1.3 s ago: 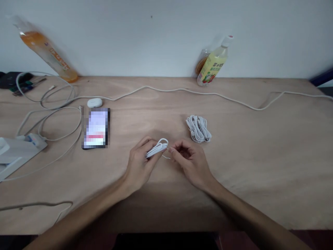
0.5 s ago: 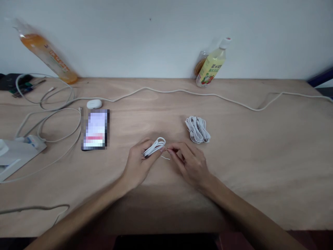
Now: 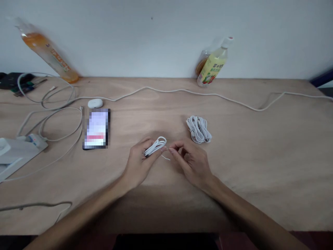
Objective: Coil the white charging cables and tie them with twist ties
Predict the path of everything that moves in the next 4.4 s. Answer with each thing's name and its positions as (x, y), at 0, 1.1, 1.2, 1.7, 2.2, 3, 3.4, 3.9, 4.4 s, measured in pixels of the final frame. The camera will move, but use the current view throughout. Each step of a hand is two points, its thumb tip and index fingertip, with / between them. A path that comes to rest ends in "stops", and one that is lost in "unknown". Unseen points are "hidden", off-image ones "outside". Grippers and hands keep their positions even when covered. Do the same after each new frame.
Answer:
thin white twist tie: (165, 156) (167, 154) (167, 154) (165, 147) (166, 146) (166, 145) (166, 144) stops
left hand: (164, 148)/(160, 155) (165, 149)/(162, 155) (166, 148)/(163, 155) (165, 148)/(164, 149) (166, 149)/(165, 151) (166, 150)/(165, 151) (166, 150)/(164, 150) (166, 149)/(163, 151) (162, 143)/(159, 150)

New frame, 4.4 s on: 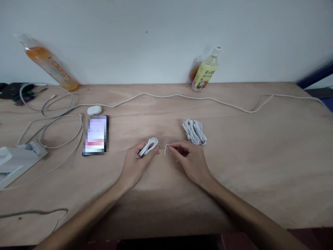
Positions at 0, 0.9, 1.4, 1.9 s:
white USB charging cable: (148, 147) (148, 147) (151, 148) (165, 153)
left hand: (160, 147)/(158, 154) (159, 147)/(158, 153) (155, 140)/(162, 140) (168, 156)/(175, 148)
right hand: (170, 147)/(166, 150) (169, 148)/(164, 150) (172, 146)/(166, 146) (165, 154)/(165, 152)

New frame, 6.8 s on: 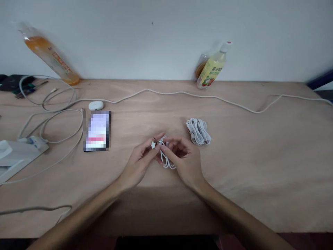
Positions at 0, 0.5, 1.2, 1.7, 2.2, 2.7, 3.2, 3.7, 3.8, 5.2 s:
white USB charging cable: (164, 153) (163, 149) (159, 146) (160, 146) (161, 150) (159, 147) (164, 153) (165, 152) (166, 152) (163, 155)
left hand: (163, 145)/(167, 134) (158, 141)/(163, 133) (152, 133)/(154, 121) (153, 134)/(155, 121) (154, 136)/(163, 130) (151, 136)/(166, 136) (155, 138)/(167, 140) (166, 148)/(166, 146) (167, 149)/(166, 148) (165, 148)/(163, 152)
right hand: (161, 146)/(161, 142) (165, 143)/(165, 145) (175, 134)/(173, 138) (174, 137)/(170, 138) (172, 140)/(167, 142) (156, 159)/(167, 160) (158, 154)/(166, 154) (158, 154)/(167, 154) (158, 154)/(167, 154) (164, 143)/(167, 146)

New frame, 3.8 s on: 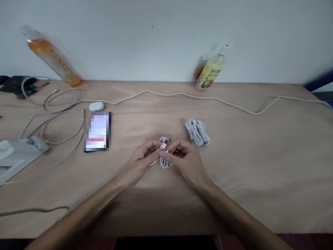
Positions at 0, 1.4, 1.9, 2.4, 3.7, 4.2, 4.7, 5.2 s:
white USB charging cable: (165, 153) (162, 156) (162, 157) (163, 156) stops
left hand: (166, 150)/(165, 149) (164, 149)/(163, 153) (164, 147)/(161, 158) (164, 147)/(163, 152) (167, 149)/(162, 156) (168, 151)/(164, 160) (166, 151)/(163, 161) (167, 150)/(166, 158)
right hand: (157, 155)/(166, 155) (163, 144)/(166, 147) (161, 147)/(163, 148) (162, 145)/(166, 146) (162, 148)/(167, 150) stops

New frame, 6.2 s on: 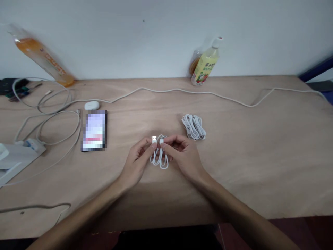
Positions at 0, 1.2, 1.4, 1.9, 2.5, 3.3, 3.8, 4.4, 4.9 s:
white USB charging cable: (160, 153) (161, 154) (161, 154) (161, 155) (161, 154) (165, 148) (165, 146) (163, 148) (162, 146)
left hand: (160, 142)/(160, 150) (162, 144)/(160, 150) (162, 144)/(160, 150) (163, 144)/(160, 150) (161, 142)/(159, 149) (161, 144)/(152, 144) (153, 139)/(162, 132) (161, 144)/(169, 144) (160, 142)/(168, 137)
right hand: (158, 144)/(163, 145) (158, 144)/(163, 145) (158, 143)/(163, 145) (159, 144)/(163, 145) (159, 144)/(163, 145) (169, 132)/(168, 134) (170, 131)/(164, 136) (172, 129)/(161, 139) (171, 130)/(161, 128)

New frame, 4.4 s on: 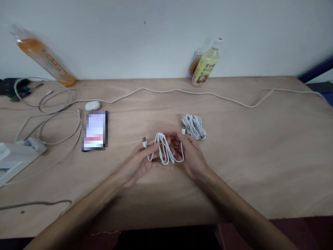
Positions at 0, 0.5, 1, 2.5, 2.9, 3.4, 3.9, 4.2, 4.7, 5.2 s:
white USB charging cable: (164, 148) (162, 146) (162, 146) (161, 141) (160, 142) (159, 141) (157, 140) stops
left hand: (161, 144)/(169, 144) (161, 142)/(168, 138) (159, 139)/(165, 138) (149, 135)/(159, 126) (149, 143)/(158, 122) (145, 143)/(157, 121) (143, 140)/(154, 121) (142, 139)/(156, 123) (136, 132)/(155, 123) (129, 125)/(155, 123)
right hand: (173, 129)/(161, 139) (172, 130)/(162, 129) (165, 136)/(163, 130) (172, 130)/(175, 135) (167, 133)/(168, 139) (169, 131)/(168, 139) (173, 127)/(167, 136) (172, 129)/(167, 137) (177, 125)/(166, 134) (175, 141)/(167, 133)

